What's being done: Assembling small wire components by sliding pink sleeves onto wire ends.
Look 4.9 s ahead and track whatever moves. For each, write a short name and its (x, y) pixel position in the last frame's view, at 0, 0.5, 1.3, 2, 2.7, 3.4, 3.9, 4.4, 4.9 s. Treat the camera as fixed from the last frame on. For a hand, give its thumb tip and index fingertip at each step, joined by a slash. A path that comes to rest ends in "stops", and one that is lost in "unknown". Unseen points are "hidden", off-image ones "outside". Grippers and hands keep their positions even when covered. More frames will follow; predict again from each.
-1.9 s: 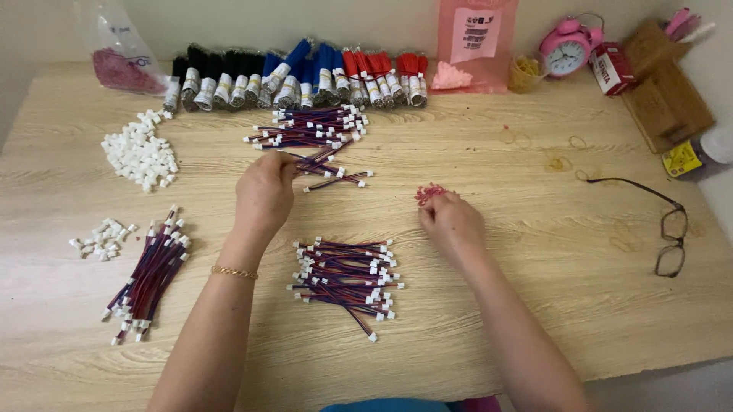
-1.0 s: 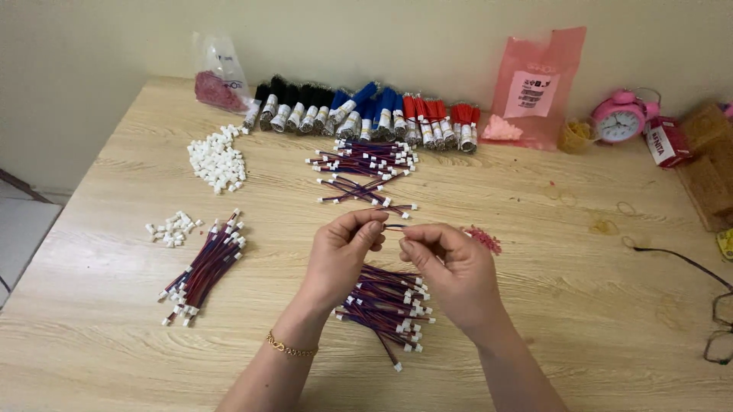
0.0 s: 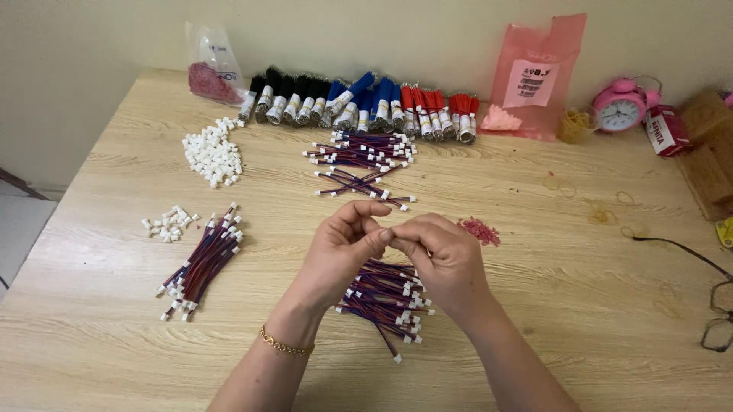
red and blue wire with white connectors: (387, 200) (387, 200) (381, 202) (397, 210) (398, 211) (391, 224) (389, 229) (388, 236) hidden
left hand: (394, 233)/(389, 208) (393, 248)/(390, 220) (356, 206)/(353, 203) (373, 214)/(369, 205) (373, 210)/(375, 201) (390, 226)/(386, 206) (389, 230)/(384, 207) (391, 242)/(395, 221) (321, 195)/(321, 181)
right hand: (395, 234)/(388, 230) (399, 253)/(392, 246) (481, 256)/(480, 246) (458, 242)/(462, 242) (417, 230)/(413, 221) (396, 225)/(390, 224) (391, 231)/(387, 226) (394, 245)/(387, 236) (385, 250)/(372, 238)

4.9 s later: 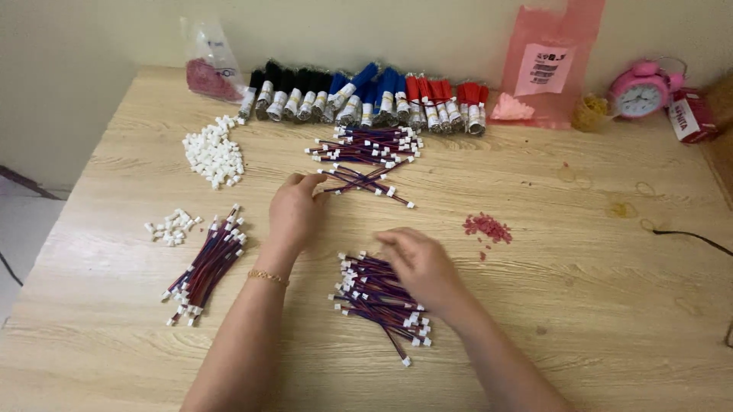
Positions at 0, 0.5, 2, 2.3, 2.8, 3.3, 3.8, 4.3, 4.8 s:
red and blue wire with white connectors: (353, 177) (353, 174) (390, 213) (398, 220) (404, 232) (413, 227) (395, 250) hidden hidden
red and blue wire with white connectors: hidden hidden (354, 185) (354, 185) (354, 185) (354, 185) (354, 185) (354, 185) (371, 178)
left hand: (323, 194)/(323, 179) (327, 174)/(326, 169) (373, 208)/(381, 200) (386, 216)/(382, 196) (399, 229)/(396, 208) (412, 225)/(410, 198) (395, 253)/(398, 228) (328, 193)/(325, 181) (345, 189)/(341, 183)
right hand: (389, 252)/(376, 240) (498, 272)/(502, 262) (395, 236)/(393, 219) (409, 219)/(401, 214) (404, 237)/(407, 217) (413, 230)/(415, 225) (397, 258)/(397, 247) (423, 244)/(415, 230) (488, 251)/(491, 246)

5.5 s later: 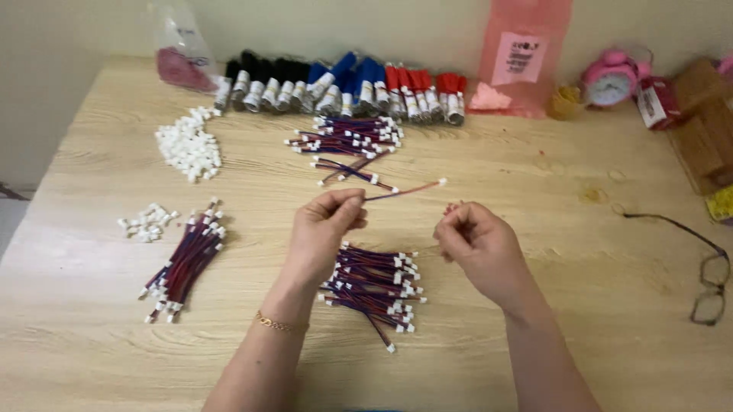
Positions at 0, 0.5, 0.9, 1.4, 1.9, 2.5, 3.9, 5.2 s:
red and blue wire with white connectors: (401, 192) (403, 194) (376, 209) (381, 216) (379, 228) hidden hidden hidden
red and blue wire with white connectors: (345, 171) (345, 171) (345, 171) (345, 171) (345, 171) (345, 171) (410, 205) (395, 220)
left hand: (359, 201)/(361, 192) (354, 198)/(359, 193) (371, 209)/(367, 192) (379, 215)/(375, 193) (380, 232)/(380, 206) (328, 181)/(324, 177) (366, 206)/(366, 197) (367, 215)/(366, 203)
right hand: (439, 229)/(444, 228) (377, 219)/(377, 209) (380, 209)/(377, 208) (384, 217)/(375, 212) (383, 235)/(377, 225) (408, 227)/(397, 217) (443, 220)/(445, 213) (376, 222)/(377, 219)

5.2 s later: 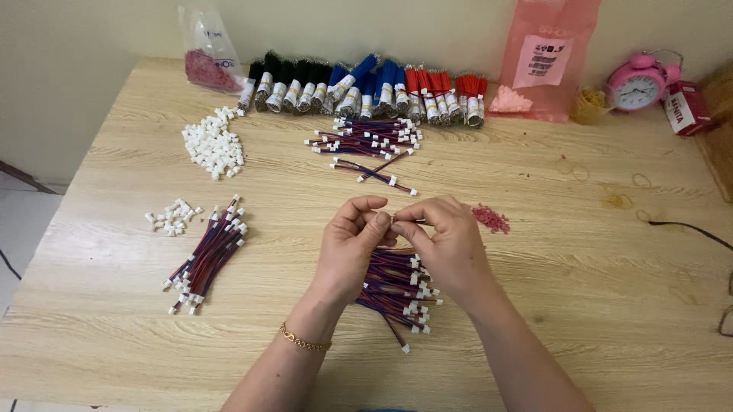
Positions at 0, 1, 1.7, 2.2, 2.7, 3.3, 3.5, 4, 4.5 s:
red and blue wire with white connectors: (412, 221) (367, 232) (388, 241) stops
red and blue wire with white connectors: (363, 168) (363, 168) (365, 170) (365, 166) (408, 202) (404, 216) (403, 226) stops
left hand: (385, 215)/(383, 203) (362, 220)/(365, 205) (341, 173)/(335, 166) (338, 166)/(334, 158) (376, 200)/(380, 191) (397, 218)/(390, 194) (401, 226)/(396, 202) (394, 222)/(388, 195) (397, 225)/(393, 198)
right hand: (394, 223)/(395, 219) (371, 242)/(366, 237) (491, 250)/(492, 242) (491, 238)/(491, 234) (412, 237)/(410, 217) (409, 215)/(409, 214) (406, 228)/(399, 225) (402, 225)/(400, 220) (404, 228)/(404, 222)

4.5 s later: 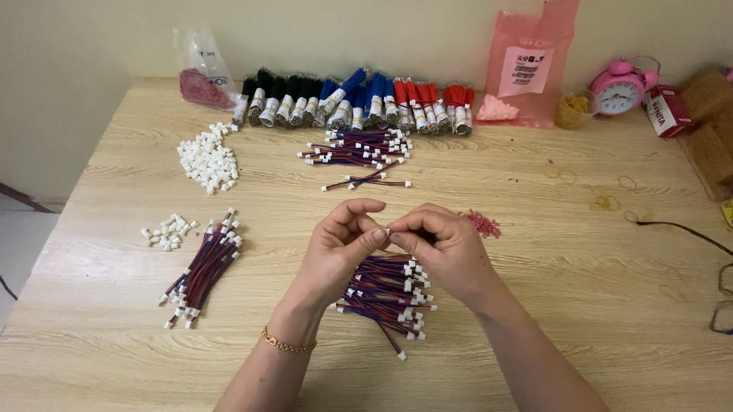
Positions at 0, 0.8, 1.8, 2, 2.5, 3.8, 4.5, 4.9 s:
red and blue wire with white connectors: (389, 231) (365, 250) hidden hidden hidden hidden hidden hidden
red and blue wire with white connectors: (353, 182) (353, 182) (360, 186) (373, 194) (378, 214) (385, 220) (394, 227) (381, 228)
left hand: (385, 232)/(381, 206) (364, 262)/(367, 236) (335, 192)/(329, 186) (345, 200)/(338, 194) (349, 208)/(347, 199) (373, 223)/(367, 204) (377, 227)/(375, 206) (378, 229)/(375, 202)
right hand: (391, 234)/(391, 228) (372, 260)/(368, 258) (471, 250)/(476, 253) (478, 254)/(479, 253) (465, 241)/(470, 241) (392, 228)/(391, 218) (383, 231)/(382, 224) (379, 230)/(378, 225)

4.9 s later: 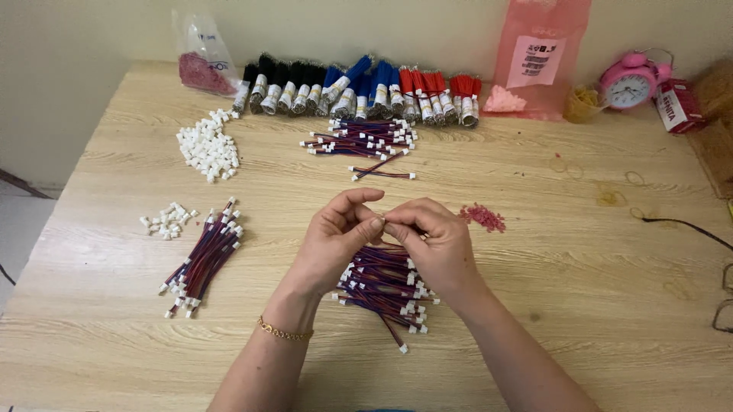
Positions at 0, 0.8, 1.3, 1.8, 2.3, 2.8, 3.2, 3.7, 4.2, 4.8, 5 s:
red and blue wire with white connectors: (385, 221) (384, 229) (373, 231) hidden hidden hidden hidden hidden hidden hidden hidden
red and blue wire with white connectors: (383, 174) (383, 174) (383, 174) (386, 174) (365, 156) (398, 180) (412, 199) (417, 213) (399, 211) stops
left hand: (382, 222)/(380, 194) (377, 228)/(374, 198) (366, 232)/(369, 204) (357, 172)/(357, 168) (338, 169)/(341, 163) (358, 191)/(360, 188) (376, 204)/(375, 198) (378, 210)/(380, 197) (382, 212)/(379, 195) stops
right hand: (383, 223)/(383, 217) (389, 238)/(383, 225) (374, 237)/(369, 225) (496, 238)/(491, 228) (481, 239)/(473, 227) (457, 240)/(459, 237) (442, 228)/(442, 217) (397, 229)/(396, 219) (413, 216)/(410, 210) (424, 223)/(417, 216) (416, 221)/(411, 214)

